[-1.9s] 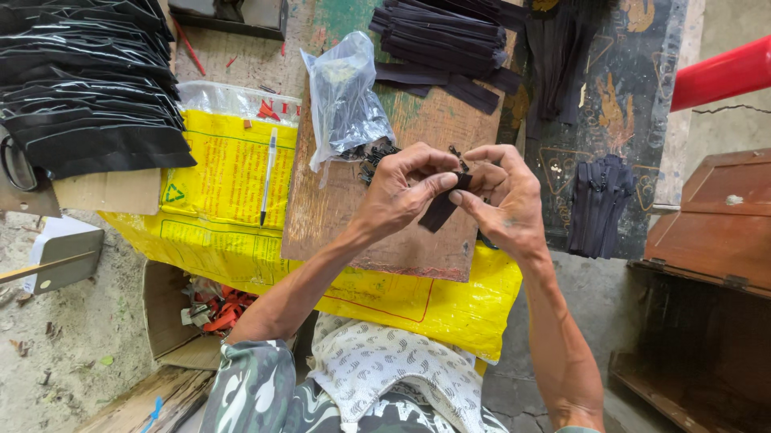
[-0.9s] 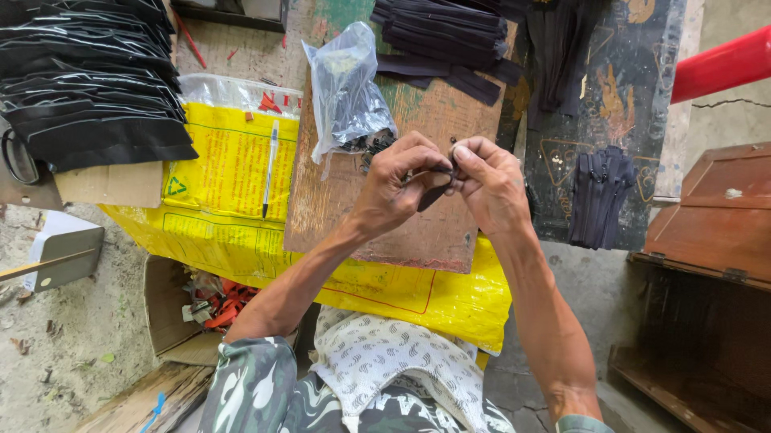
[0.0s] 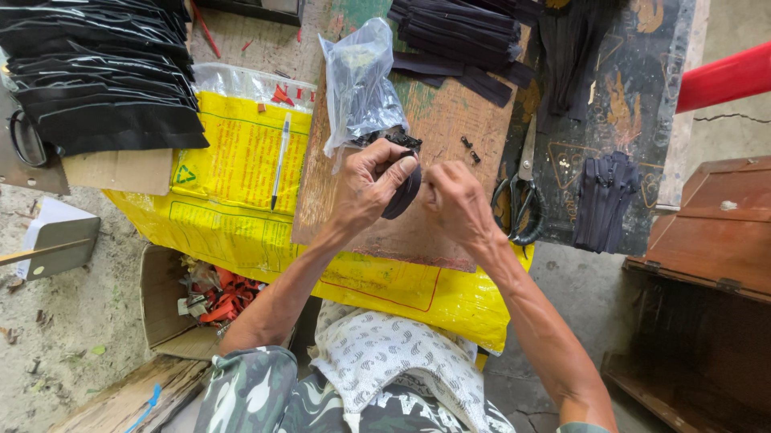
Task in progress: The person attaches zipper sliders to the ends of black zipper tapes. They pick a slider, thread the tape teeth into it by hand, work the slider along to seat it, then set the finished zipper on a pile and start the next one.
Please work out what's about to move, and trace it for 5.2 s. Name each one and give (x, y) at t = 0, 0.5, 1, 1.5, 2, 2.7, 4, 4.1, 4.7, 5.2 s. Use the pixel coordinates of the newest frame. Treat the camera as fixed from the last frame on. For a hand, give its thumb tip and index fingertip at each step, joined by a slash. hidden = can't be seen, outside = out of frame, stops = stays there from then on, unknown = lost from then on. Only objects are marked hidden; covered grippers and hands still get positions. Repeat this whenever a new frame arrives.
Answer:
black zipper tape: (406, 190) (429, 200) (442, 222) (444, 221) (449, 203) (456, 207) (459, 219) stops
small black zipper slider: hidden (509, 163) (471, 183) (469, 186) (472, 170) (463, 177) (461, 197) (461, 197) (466, 197) (468, 194)
left hand: (412, 163)/(414, 162) (439, 178)/(443, 173) (460, 191)/(465, 193) (461, 191)/(465, 196) (454, 177)/(458, 181) (459, 185)/(456, 192) (457, 205)/(456, 208) (457, 205)/(457, 208) (457, 199)/(460, 199) (458, 195)/(465, 194)
right hand: (433, 190)/(431, 182) (507, 167)/(499, 158) (482, 184)/(479, 173) (476, 188)/(475, 180) (474, 180)/(474, 157) (473, 192)/(476, 177) (474, 210)/(477, 178) (474, 209)/(473, 179) (474, 204)/(474, 188) (473, 200)/(475, 186)

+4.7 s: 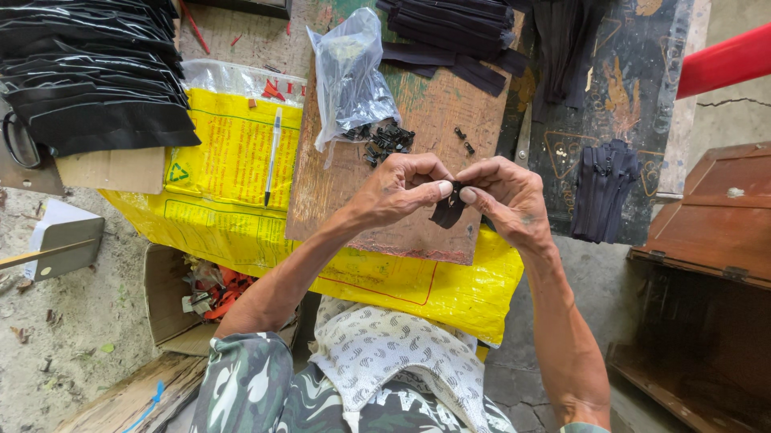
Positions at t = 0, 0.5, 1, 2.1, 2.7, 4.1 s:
black zipper tape: (448, 209) (447, 210) (447, 209) (456, 210) (451, 199) (608, 173)
small black zipper slider: (457, 186) (459, 184) (460, 182) (468, 179) (469, 174) hidden
black zipper tape: (418, 53) (418, 53) (418, 53) (418, 53) (418, 53) (448, 47)
left hand: (447, 188)/(451, 188) (448, 185)/(456, 183) (449, 184)/(457, 182) (458, 178)/(459, 186) (462, 166)/(467, 167) (436, 33)/(439, 35)
right hand: (465, 193)/(465, 178) (464, 189)/(466, 175) (466, 188)/(468, 173) (472, 179)/(480, 178) (459, 187)/(473, 173) (597, 172)/(616, 162)

